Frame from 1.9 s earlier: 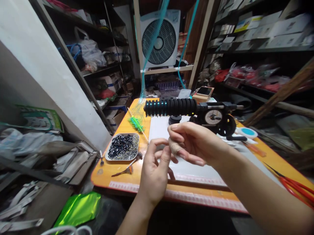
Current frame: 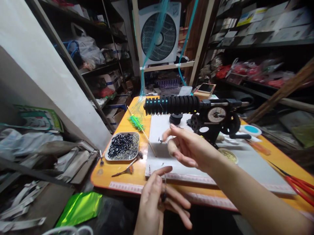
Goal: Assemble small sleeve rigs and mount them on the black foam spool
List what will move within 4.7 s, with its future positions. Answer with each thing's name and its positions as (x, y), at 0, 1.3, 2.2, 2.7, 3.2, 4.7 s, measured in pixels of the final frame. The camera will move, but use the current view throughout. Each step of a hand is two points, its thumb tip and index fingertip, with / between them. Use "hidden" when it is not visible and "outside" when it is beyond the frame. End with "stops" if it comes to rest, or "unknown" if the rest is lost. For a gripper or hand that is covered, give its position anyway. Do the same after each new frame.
small black sleeve rig: (165, 193) hidden (166, 185) hidden hidden hidden
small black sleeve rig: hidden hidden (179, 201) (180, 186) hidden hidden
left hand: (158, 175)/(172, 169) (169, 156)/(174, 150) (173, 188)/(189, 212) (174, 177)/(190, 174) (173, 152)/(185, 160) (168, 187)/(185, 210)
right hand: (171, 124)/(170, 136) (176, 140)/(177, 160) (173, 145)/(179, 162) (174, 144)/(166, 158) (172, 142)/(159, 148) (170, 187)/(170, 190)

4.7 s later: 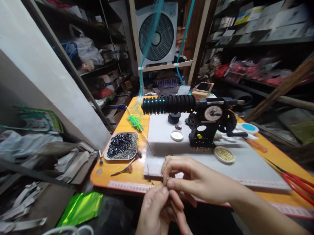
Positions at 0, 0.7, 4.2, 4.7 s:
right hand: (166, 184)/(167, 187) (166, 173)/(166, 179) (166, 139)/(160, 147) (166, 139)/(163, 147)

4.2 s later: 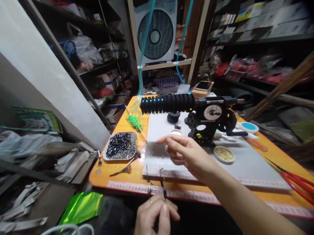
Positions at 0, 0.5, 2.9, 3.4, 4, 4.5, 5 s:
small black sleeve rig: hidden hidden (160, 201) (161, 200) (161, 183) (168, 196) (178, 216)
right hand: (164, 139)/(158, 147) (163, 139)/(161, 147) (161, 178)/(160, 179) (160, 173)/(159, 177) (167, 133)/(164, 129) (172, 134)/(176, 153) (172, 135)/(182, 152)

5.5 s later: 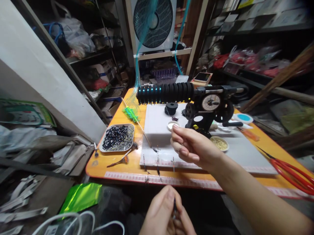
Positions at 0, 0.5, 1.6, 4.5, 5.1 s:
small black sleeve rig: (175, 206) (181, 211) hidden (171, 210) (175, 181)
left hand: (168, 187)/(174, 209) (175, 192)/(186, 209) (167, 171)/(174, 195) (160, 189)/(167, 180) (170, 159)/(178, 173)
right hand: (172, 125)/(181, 142) (172, 129)/(171, 142) (168, 131)/(180, 148) (167, 195)/(168, 204) (177, 132)/(170, 155)

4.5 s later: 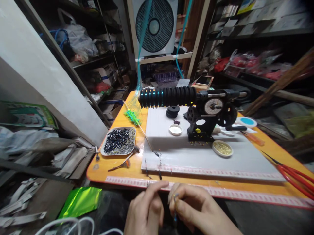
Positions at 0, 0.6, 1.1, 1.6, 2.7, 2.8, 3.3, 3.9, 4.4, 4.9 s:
black ribbed foam spool: (168, 97) (168, 97) (168, 97) (168, 97) (170, 92) (170, 92) (166, 93) (162, 97) (166, 97) (162, 91)
small black sleeve rig: (175, 219) (179, 188) (180, 199) (181, 211) (160, 105) stops
left hand: (163, 196)/(170, 186) (173, 164)/(182, 179) (168, 173)/(183, 190) (166, 181)/(185, 194) (149, 149)/(147, 136) (145, 127)/(143, 113) (148, 80)/(149, 82) (163, 111)/(167, 118) (162, 109)/(164, 109) (151, 111)/(151, 110)
right hand: (171, 203)/(171, 212) (180, 137)/(174, 161) (175, 134)/(189, 155) (175, 135)/(187, 156) (187, 85)/(184, 91) (187, 84)/(184, 91) (168, 94)/(169, 91) (166, 97)/(166, 95) (162, 95)/(161, 95) (164, 93)/(165, 91)

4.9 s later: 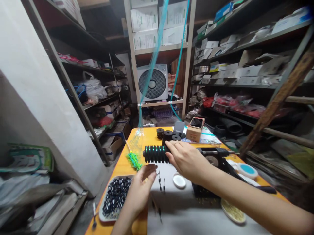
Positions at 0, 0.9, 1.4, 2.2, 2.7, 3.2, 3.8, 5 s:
left hand: (155, 169)/(155, 165) (149, 150)/(153, 145) (153, 143)/(154, 144) (155, 140)/(162, 146) (160, 141)/(161, 145) (154, 164)/(156, 162) (153, 161)/(157, 162) (155, 162)/(163, 147)
right hand: (166, 153)/(166, 147) (164, 146)/(164, 141) (164, 149)/(163, 143) (162, 142)/(162, 138) (163, 147)/(164, 141) (164, 145)/(165, 141) (164, 144)/(166, 142) (211, 186)/(206, 189)

